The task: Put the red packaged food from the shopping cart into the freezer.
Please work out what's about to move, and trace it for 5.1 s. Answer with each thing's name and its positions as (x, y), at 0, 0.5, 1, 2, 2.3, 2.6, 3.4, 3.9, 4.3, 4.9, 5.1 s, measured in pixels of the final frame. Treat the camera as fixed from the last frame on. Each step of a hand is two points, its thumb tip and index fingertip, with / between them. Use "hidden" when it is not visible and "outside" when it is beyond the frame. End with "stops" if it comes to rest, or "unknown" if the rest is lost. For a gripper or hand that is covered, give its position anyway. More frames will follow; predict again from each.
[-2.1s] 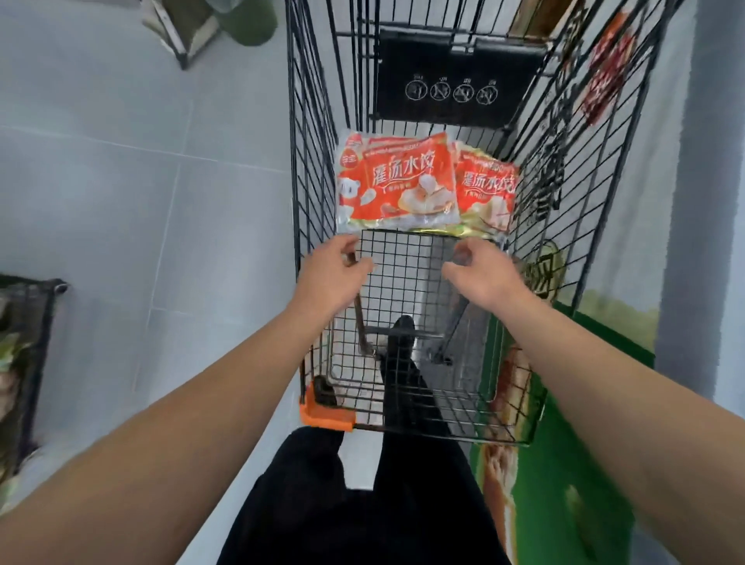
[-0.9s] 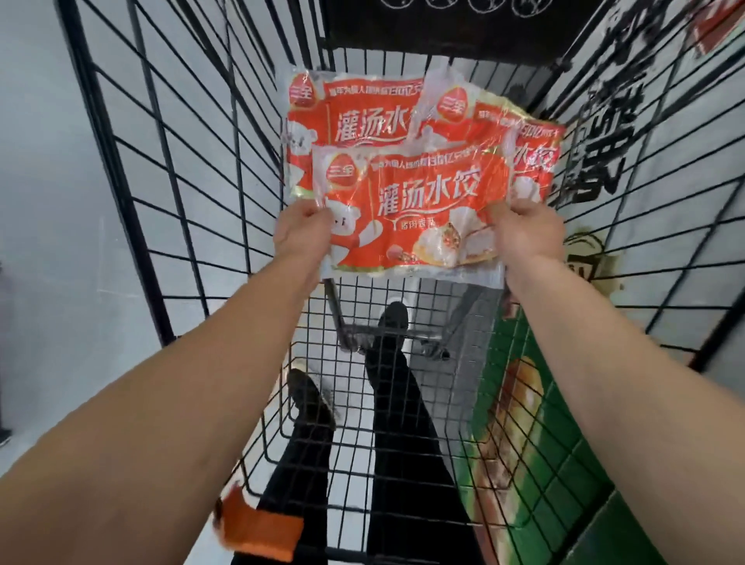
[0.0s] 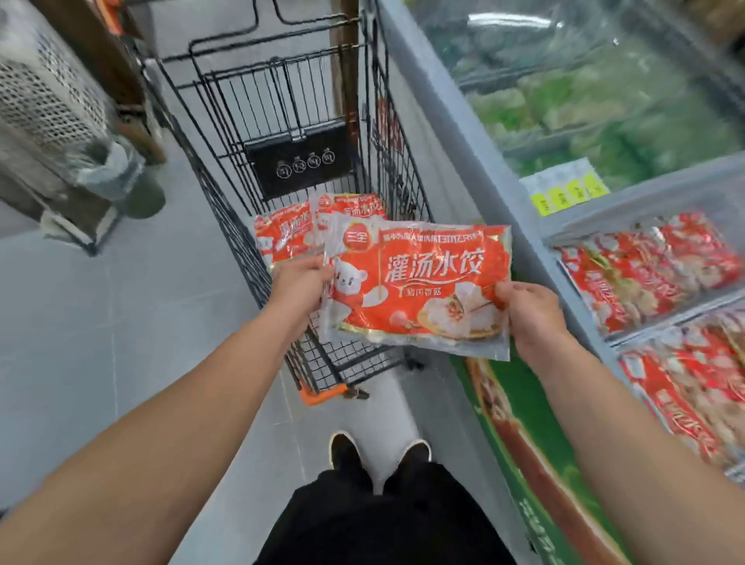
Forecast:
red dumpling bag with clear edges: (417, 285) (641, 383) outside (680, 261) (675, 258) (667, 259) stops
left hand: (337, 270)/(341, 269) (572, 338)/(576, 340) (705, 336)/(719, 344) (672, 244)/(669, 223) (669, 253)/(665, 232) (692, 254)/(674, 246) (609, 297)/(584, 262) (346, 312)/(326, 278) (265, 290)/(253, 264) (292, 215)/(281, 210) (311, 203)/(299, 203)
right hand: (492, 288)/(483, 294) (741, 436)/(741, 436) outside (716, 259)/(712, 265) (711, 269)/(706, 278) (737, 276)/(733, 278) (653, 336)/(651, 309) (424, 324)/(427, 291) (345, 296)/(356, 267) (349, 215)/(352, 206) (356, 206)/(357, 199)

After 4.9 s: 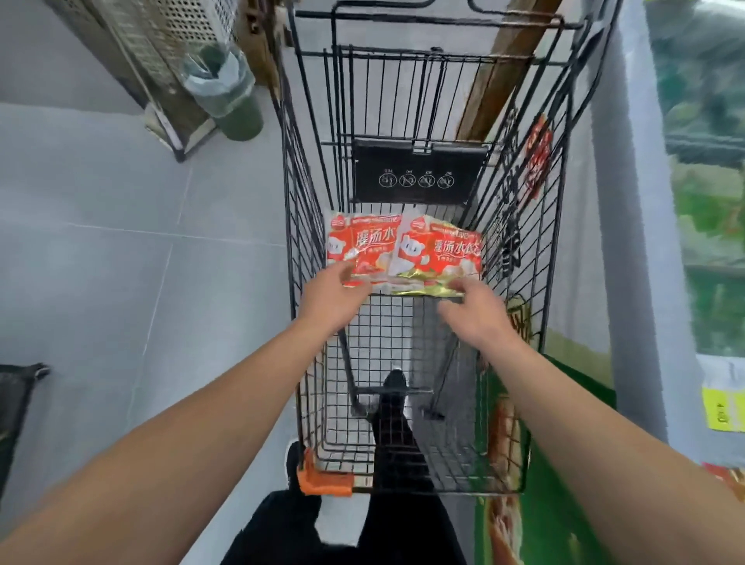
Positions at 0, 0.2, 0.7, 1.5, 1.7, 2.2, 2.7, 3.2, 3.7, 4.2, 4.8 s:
red dumpling bag with gold trim: (435, 252) (435, 252) (437, 250) (401, 277) (403, 278) (422, 309) (495, 471) outside outside outside outside
left hand: (371, 279)/(360, 260) (400, 251)/(385, 239) (404, 248)/(391, 244) (369, 268)/(366, 266) (369, 266)/(369, 265) (352, 305)/(352, 313) (390, 482)/(399, 483) outside outside outside outside
right hand: (439, 302)/(447, 282) (450, 273)/(455, 259) (445, 269)/(452, 263) (448, 271)/(443, 276) (453, 271)/(450, 276) (515, 319)/(503, 331) outside outside outside outside outside

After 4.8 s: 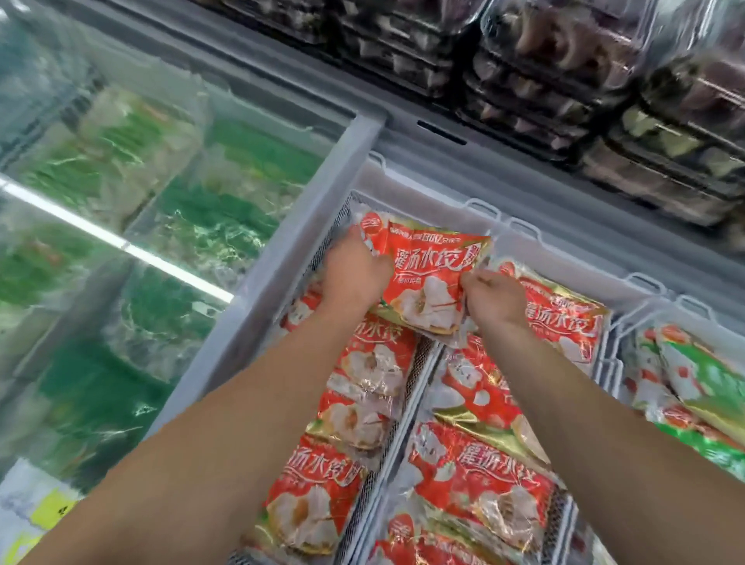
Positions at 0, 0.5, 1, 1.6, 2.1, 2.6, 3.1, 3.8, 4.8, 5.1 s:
red dumpling bag with gold trim: (417, 273) (391, 265) stops
left hand: (385, 257)/(365, 238) (383, 272)/(363, 236) (352, 461)/(324, 403) outside unknown
right hand: (467, 277)/(458, 298) (450, 278)/(443, 277) (433, 476)/(441, 426) outside outside outside outside outside outside outside

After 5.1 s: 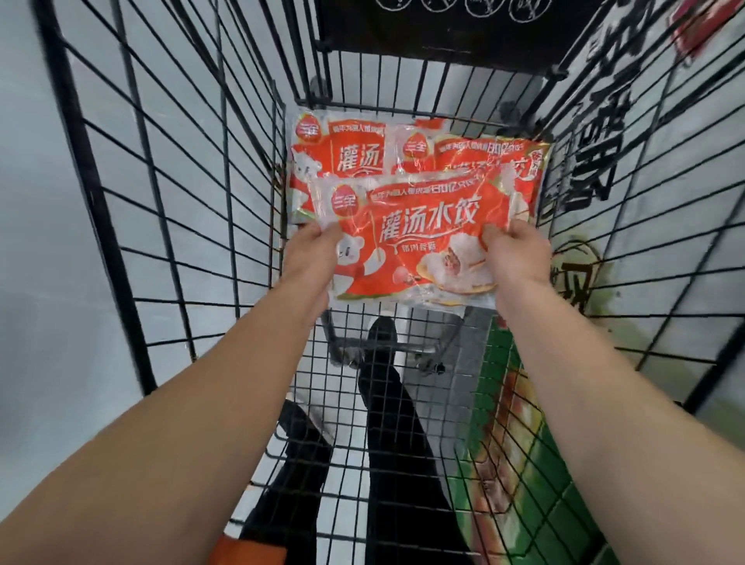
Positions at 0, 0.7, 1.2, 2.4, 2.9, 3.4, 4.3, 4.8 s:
red dumpling bag with clear edges: (412, 237) outside outside outside outside outside outside outside
left hand: (342, 227)/(350, 225) outside/(149, 538) outside outside outside outside outside outside
right hand: (489, 225)/(480, 228) outside outside outside outside outside outside outside

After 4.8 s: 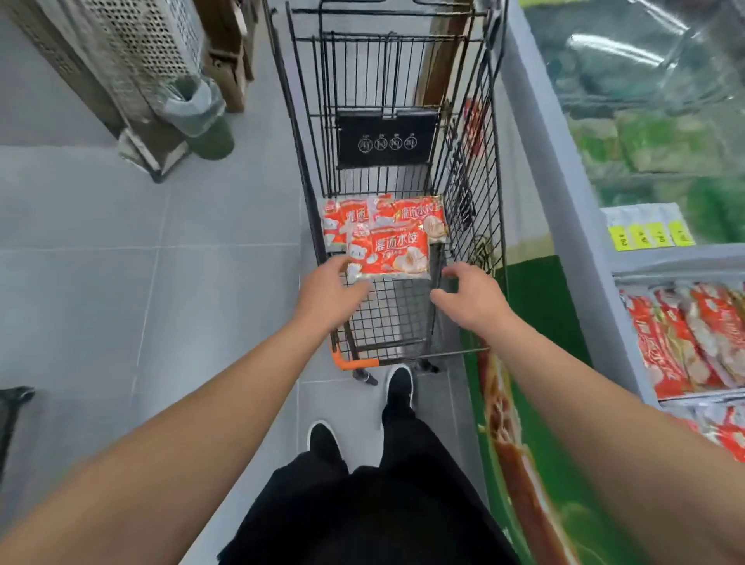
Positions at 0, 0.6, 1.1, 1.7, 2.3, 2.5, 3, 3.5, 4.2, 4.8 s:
red dumpling bag with clear edges: (388, 252) (388, 252) (388, 248) (400, 239) (445, 290) (510, 315) (725, 414) outside (686, 333) (683, 335)
left hand: (368, 280)/(353, 255) (380, 227)/(364, 225) (353, 248)/(347, 255) (364, 248)/(367, 252) (378, 284)/(381, 284) (438, 297)/(443, 299) (664, 367)/(674, 370) (739, 346)/(723, 341) (671, 328)/(683, 303) (710, 344)/(701, 321)
right hand: (433, 291)/(443, 267) (426, 239)/(431, 236) (425, 248)/(424, 249) (440, 239)/(434, 240) (514, 302)/(510, 301) (588, 336)/(581, 335) outside outside (709, 369)/(712, 373) outside

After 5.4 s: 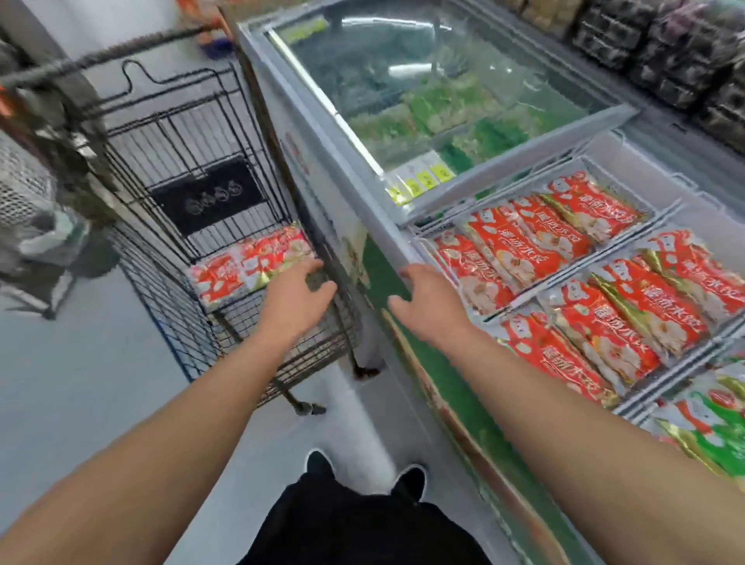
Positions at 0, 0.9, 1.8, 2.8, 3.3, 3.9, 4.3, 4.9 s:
red dumpling bag with gold trim: (275, 253) (275, 253) (275, 253) (246, 292) (254, 293) (239, 265) (252, 258) (435, 272)
left hand: (332, 280)/(323, 258) (144, 304)/(141, 293) (236, 267)/(230, 269) (225, 323)/(225, 330) (228, 311)/(230, 312) (190, 272)/(198, 284) (173, 256)/(177, 256) (349, 255)/(352, 259)
right hand: (392, 297)/(402, 271) (219, 287)/(232, 269) (267, 257)/(274, 250) (280, 266)/(287, 261) (286, 270)/(281, 276) (286, 241)/(281, 254) (315, 237)/(306, 258) (548, 291)/(526, 302)

